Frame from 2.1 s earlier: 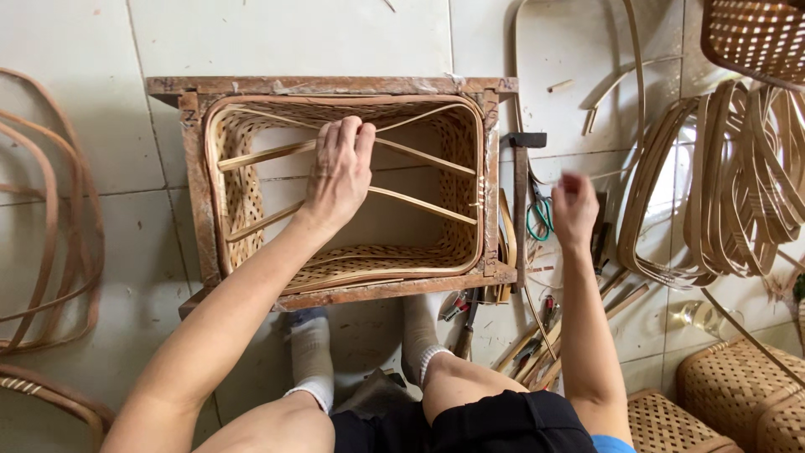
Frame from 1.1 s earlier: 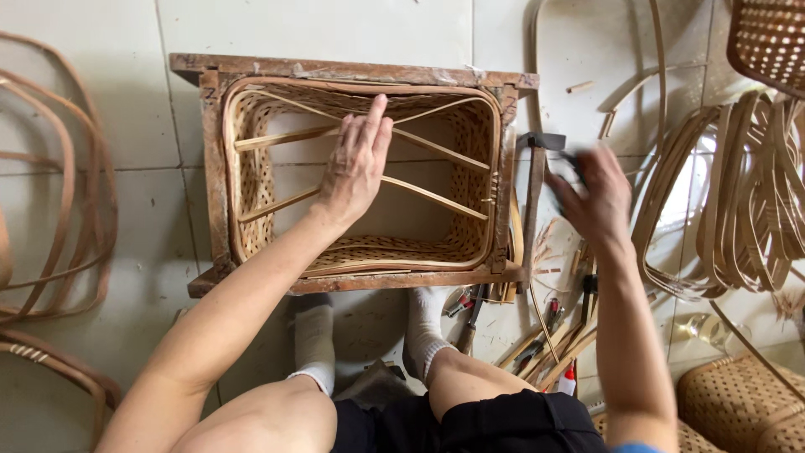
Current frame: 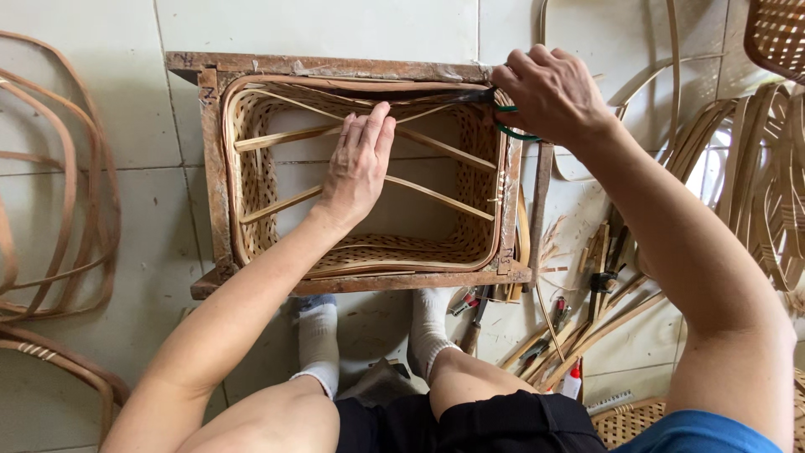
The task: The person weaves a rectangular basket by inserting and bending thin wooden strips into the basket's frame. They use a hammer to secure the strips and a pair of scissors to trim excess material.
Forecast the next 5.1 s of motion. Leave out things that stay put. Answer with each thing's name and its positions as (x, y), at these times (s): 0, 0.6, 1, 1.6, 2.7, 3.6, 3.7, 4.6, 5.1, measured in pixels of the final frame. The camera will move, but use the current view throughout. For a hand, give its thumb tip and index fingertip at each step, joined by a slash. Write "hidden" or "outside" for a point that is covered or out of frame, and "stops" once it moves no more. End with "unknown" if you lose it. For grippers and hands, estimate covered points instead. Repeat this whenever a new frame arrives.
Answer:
green-handled scissors: (493, 101) (482, 102) (461, 95) (454, 98) (443, 101) (426, 104) (426, 103) (398, 97) (378, 97)
left hand: (373, 141)/(387, 110) (374, 140)/(387, 111) (373, 140)/(386, 110) (375, 137)/(384, 106) (374, 137)/(382, 108) (366, 143)/(381, 113) (366, 143)/(382, 113) (373, 152)/(379, 134) (391, 158)/(378, 142)
right hand: (495, 117)/(505, 74) (485, 102)/(497, 77) (466, 112)/(473, 66) (463, 105)/(471, 69) (452, 109)/(460, 74) (438, 92)/(446, 78) (445, 81)/(448, 76) (416, 100)/(424, 72) (397, 117)/(405, 64)

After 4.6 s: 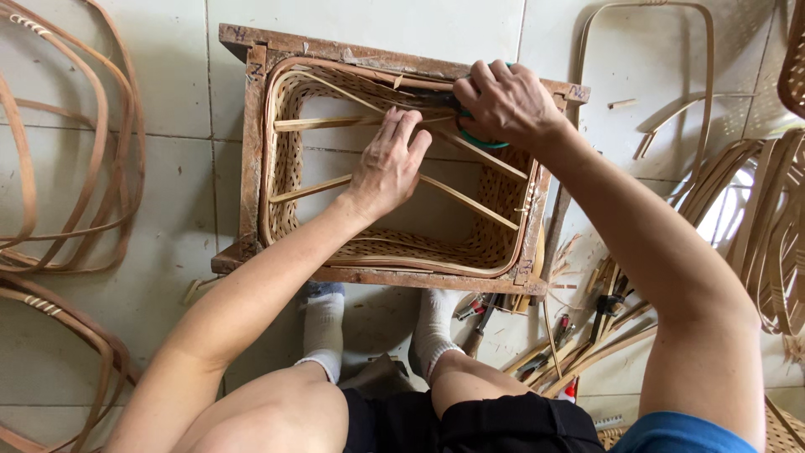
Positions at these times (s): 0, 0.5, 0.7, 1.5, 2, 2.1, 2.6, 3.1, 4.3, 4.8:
green-handled scissors: (455, 103) (436, 100) (439, 97) (420, 90) (419, 91) (421, 92) (414, 90) (405, 86) (389, 82) (386, 83)
left hand: (410, 153)/(420, 136) (427, 161)/(417, 144) (429, 163)/(415, 152) (431, 168)/(406, 160) (431, 169)/(405, 163) (432, 169)/(405, 163) (432, 171)/(405, 161) (432, 170)/(403, 167) (431, 173)/(398, 175) (429, 176)/(399, 175)
right hand: (458, 106)/(471, 79) (438, 121)/(454, 69) (446, 116)/(456, 65) (430, 91)/(435, 61) (429, 94)/(434, 66) (426, 97)/(435, 69) (423, 81)/(431, 64) (429, 82)/(423, 60) (392, 94)/(399, 58) (397, 71)/(404, 56)

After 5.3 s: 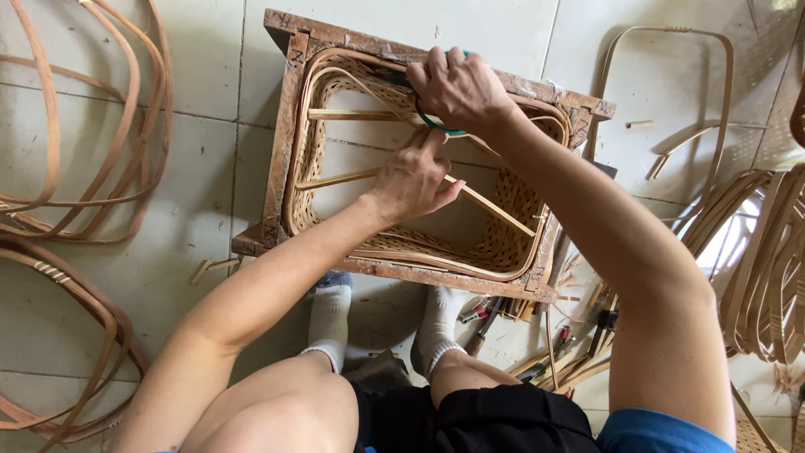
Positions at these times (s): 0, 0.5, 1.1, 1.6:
green-handled scissors: (415, 84) (417, 83) (407, 74) (399, 72)
right hand: (425, 76)/(433, 64) (420, 90)/(429, 54) (412, 90)/(422, 56) (408, 74)/(415, 56)

